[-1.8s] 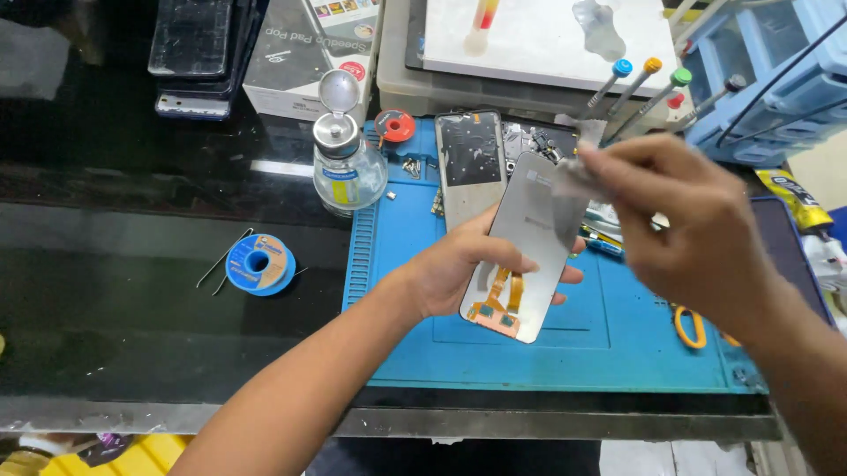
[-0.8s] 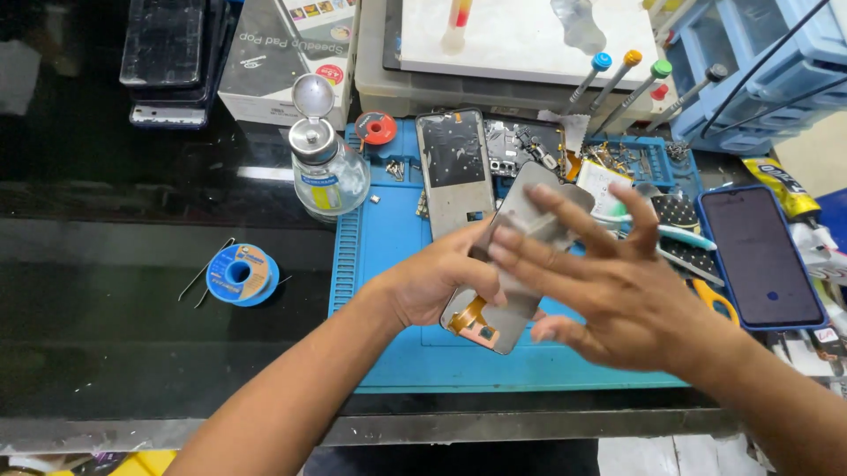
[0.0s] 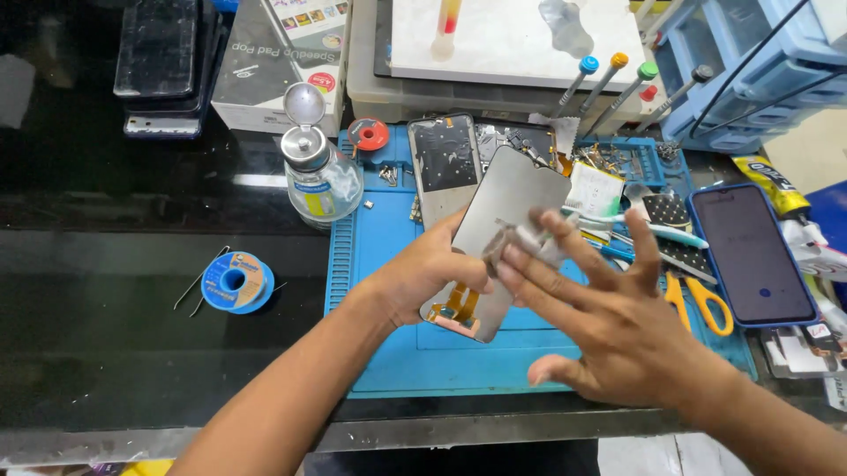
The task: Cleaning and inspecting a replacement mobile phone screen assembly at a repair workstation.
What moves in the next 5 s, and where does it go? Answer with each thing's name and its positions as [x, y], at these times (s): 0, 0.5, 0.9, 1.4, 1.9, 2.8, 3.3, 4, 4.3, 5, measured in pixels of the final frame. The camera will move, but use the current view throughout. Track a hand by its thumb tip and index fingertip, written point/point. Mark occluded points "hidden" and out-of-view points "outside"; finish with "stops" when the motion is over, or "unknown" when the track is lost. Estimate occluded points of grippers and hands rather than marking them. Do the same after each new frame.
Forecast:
phone screen assembly with orange flex cable: [495, 242] [499, 239] [491, 230] [493, 237] [486, 230] [485, 241] [484, 232] [541, 220] [596, 100] [530, 147]
small grey-white cleaning cloth: [519, 245] [536, 236] [521, 216] [534, 179] [518, 223] [517, 250] [586, 303] [592, 258] [564, 189] [551, 234]
left hand: [484, 285]/[506, 237] [485, 190]/[520, 223] [471, 184]/[507, 211] [474, 184]/[516, 198] [466, 177]/[510, 184] [469, 186]/[522, 213] [459, 180]/[508, 200] [448, 173]/[496, 167] [573, 252]/[559, 232] [472, 162]/[486, 133]
right hand: [526, 385]/[498, 270] [522, 361]/[523, 248] [504, 325]/[522, 223] [522, 283]/[540, 187] [497, 339]/[516, 234] [522, 286]/[514, 280] [609, 295]/[600, 283] [590, 217]/[564, 218] [599, 141]/[579, 129] [566, 181]/[529, 173]

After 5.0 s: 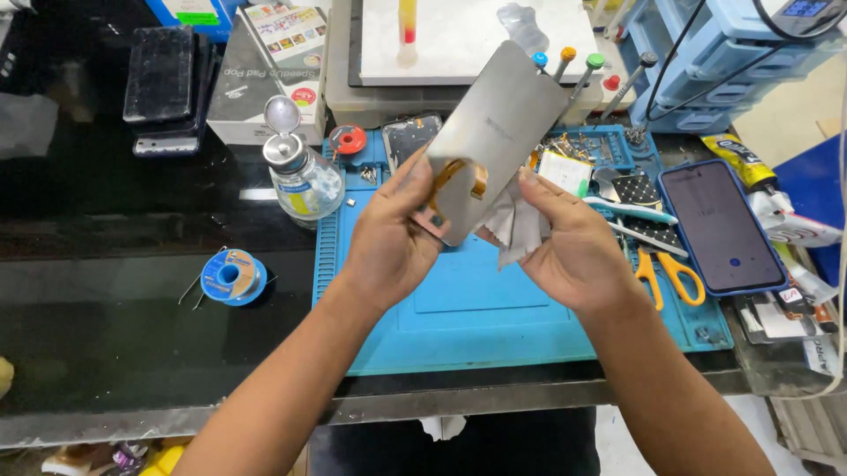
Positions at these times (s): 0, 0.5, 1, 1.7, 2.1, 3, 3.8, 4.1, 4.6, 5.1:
phone screen assembly with orange flex cable: [487, 143] [461, 175] [471, 249] [466, 243] [468, 206] [453, 203] [435, 197] [453, 182] [446, 176] [442, 165]
small grey-white cleaning cloth: [516, 222] [556, 216] [269, 108] [278, 151] [345, 123] [478, 158] [448, 172] [488, 125] [497, 127] [444, 206]
left hand: [431, 159]/[447, 133] [400, 173]/[432, 160] [447, 209]/[480, 209] [465, 238]/[468, 214] [449, 230]/[460, 207] [448, 228]/[453, 185] [434, 224]/[443, 185] [438, 225]/[440, 175] [425, 212]/[442, 179] [408, 205]/[431, 169]
right hand: [524, 172]/[493, 167] [549, 217]/[526, 180] [256, 108]/[248, 101] [335, 164]/[270, 148] [335, 97]/[319, 115] [474, 265]/[468, 155] [444, 296]/[424, 175] [453, 250]/[467, 128] [474, 245]/[479, 125] [439, 336]/[424, 220]

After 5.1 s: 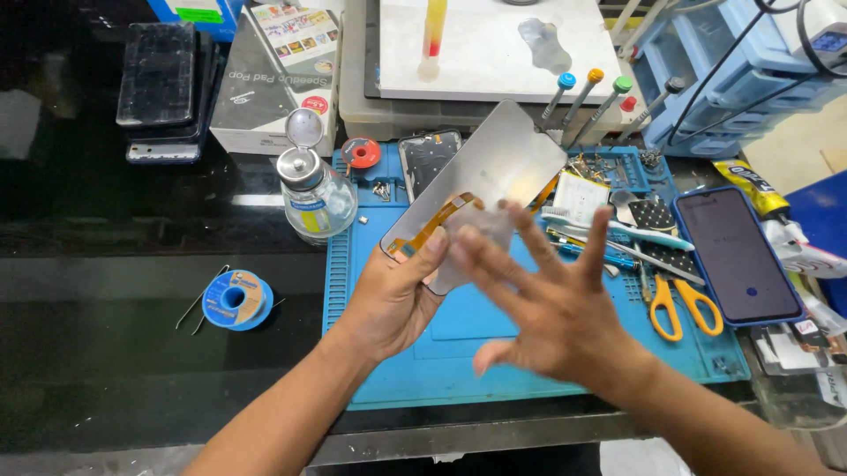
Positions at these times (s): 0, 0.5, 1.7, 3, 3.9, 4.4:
phone screen assembly with orange flex cable: [476, 192] [474, 197] [471, 194] [447, 184] [468, 175] [420, 237]
small grey-white cleaning cloth: [476, 235] [524, 180] [550, 152] [470, 239] [500, 245] [490, 273]
left hand: [441, 235]/[461, 193] [444, 237]/[464, 199] [438, 241]/[455, 196] [426, 228]/[435, 190] [437, 260]/[451, 206] [354, 202]/[464, 208]
right hand: [470, 376]/[454, 249] [491, 340]/[480, 200] [514, 251]/[564, 155] [434, 338]/[474, 233] [477, 249]/[472, 248] [502, 260]/[477, 256]

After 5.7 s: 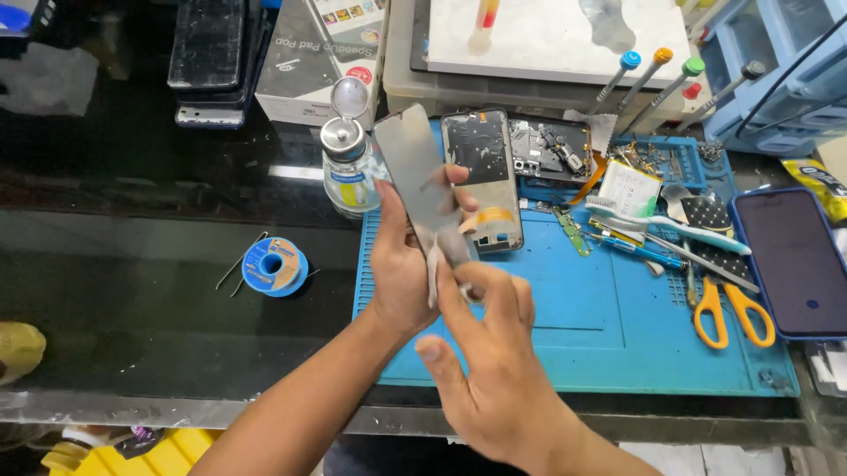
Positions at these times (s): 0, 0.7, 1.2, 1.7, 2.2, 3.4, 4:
phone screen assembly with orange flex cable: [423, 192] [425, 185] [421, 189] [428, 196] [412, 193] [440, 202] [431, 184]
small grey-white cleaning cloth: [445, 260] [447, 269] [455, 257] [469, 229] [441, 312] [459, 260] [452, 227]
left hand: [374, 183]/[461, 176] [378, 180]/[461, 172] [381, 226]/[397, 125] [404, 253]/[410, 133] [355, 196]/[460, 165] [390, 186]/[444, 152] [376, 182]/[459, 183]
right hand: [432, 345]/[435, 265] [429, 370]/[440, 266] [443, 350]/[439, 247] [471, 297]/[440, 210] [438, 341]/[441, 317] [435, 374]/[453, 272] [403, 372]/[435, 244]

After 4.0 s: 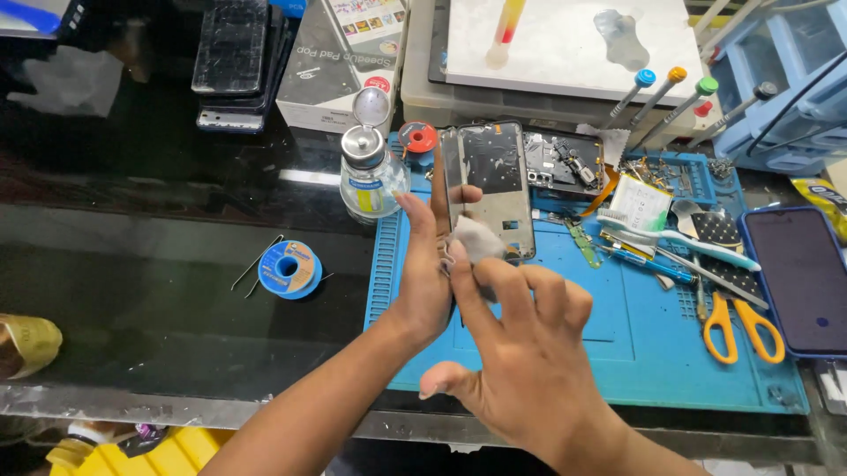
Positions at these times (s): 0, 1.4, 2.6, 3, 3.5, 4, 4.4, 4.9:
phone screen assembly with orange flex cable: [451, 198] [543, 284] [531, 266] [484, 221] [493, 238] [505, 297] [508, 295] [514, 300]
small grey-white cleaning cloth: [474, 242] [679, 203] [646, 213] [593, 274] [636, 238] [618, 253] [567, 250] [605, 266]
left hand: [398, 194]/[478, 197] [536, 277]/[575, 259] [529, 255]/[555, 243] [483, 203]/[510, 198] [509, 224]/[523, 230] [526, 287]/[529, 291] [526, 286]/[528, 290] [530, 292]/[539, 290]
right hand: [424, 383]/[455, 258] [699, 164]/[671, 149] [631, 182]/[615, 217] [586, 271]/[570, 269] [629, 225]/[609, 230] [612, 227]/[589, 224] [558, 243]/[551, 256] [588, 245]/[569, 242]

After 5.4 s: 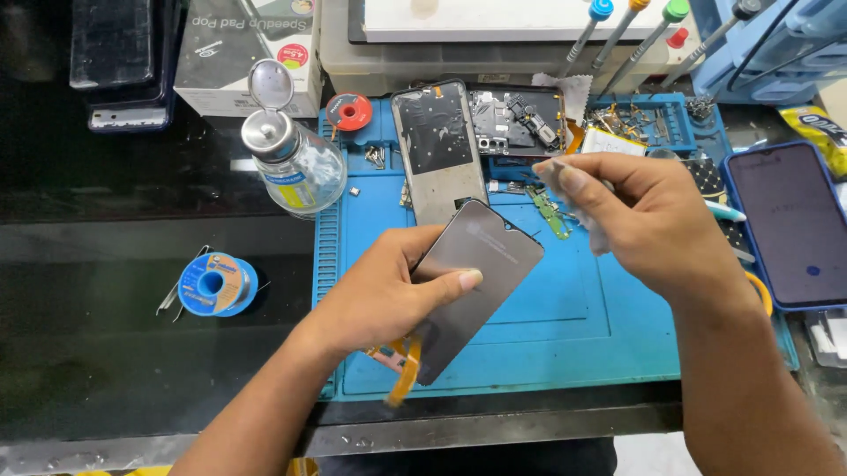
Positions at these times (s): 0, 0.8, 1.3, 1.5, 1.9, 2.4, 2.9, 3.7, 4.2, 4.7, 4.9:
phone screen assembly with orange flex cable: [458, 291] [455, 291] [453, 294] [454, 291] [453, 292] [463, 296] [457, 301] [456, 299] [452, 262] [444, 260] [443, 261]
small grey-white cleaning cloth: [582, 205] [518, 237] [520, 245] [514, 236] [515, 240] [582, 164] [248, 121] [270, 129] [576, 160] [540, 206] [549, 213]
left hand: [474, 273]/[459, 285] [471, 279]/[486, 272] [474, 281]/[477, 286] [475, 275]/[482, 283] [473, 278]/[474, 286] [477, 280]/[491, 276] [477, 277]/[483, 277] [476, 274]/[482, 277] [463, 248]/[464, 251] [462, 247]/[479, 224] [459, 244]/[478, 224]
right hand: [562, 173]/[539, 174] [522, 228]/[513, 231] [516, 232]/[507, 248] [501, 223]/[496, 240] [515, 227]/[508, 246] [559, 155]/[542, 145] [232, 124]/[260, 116] [257, 131]/[281, 125] [551, 173]/[542, 165] [495, 212]/[499, 197] [504, 220]/[502, 191]

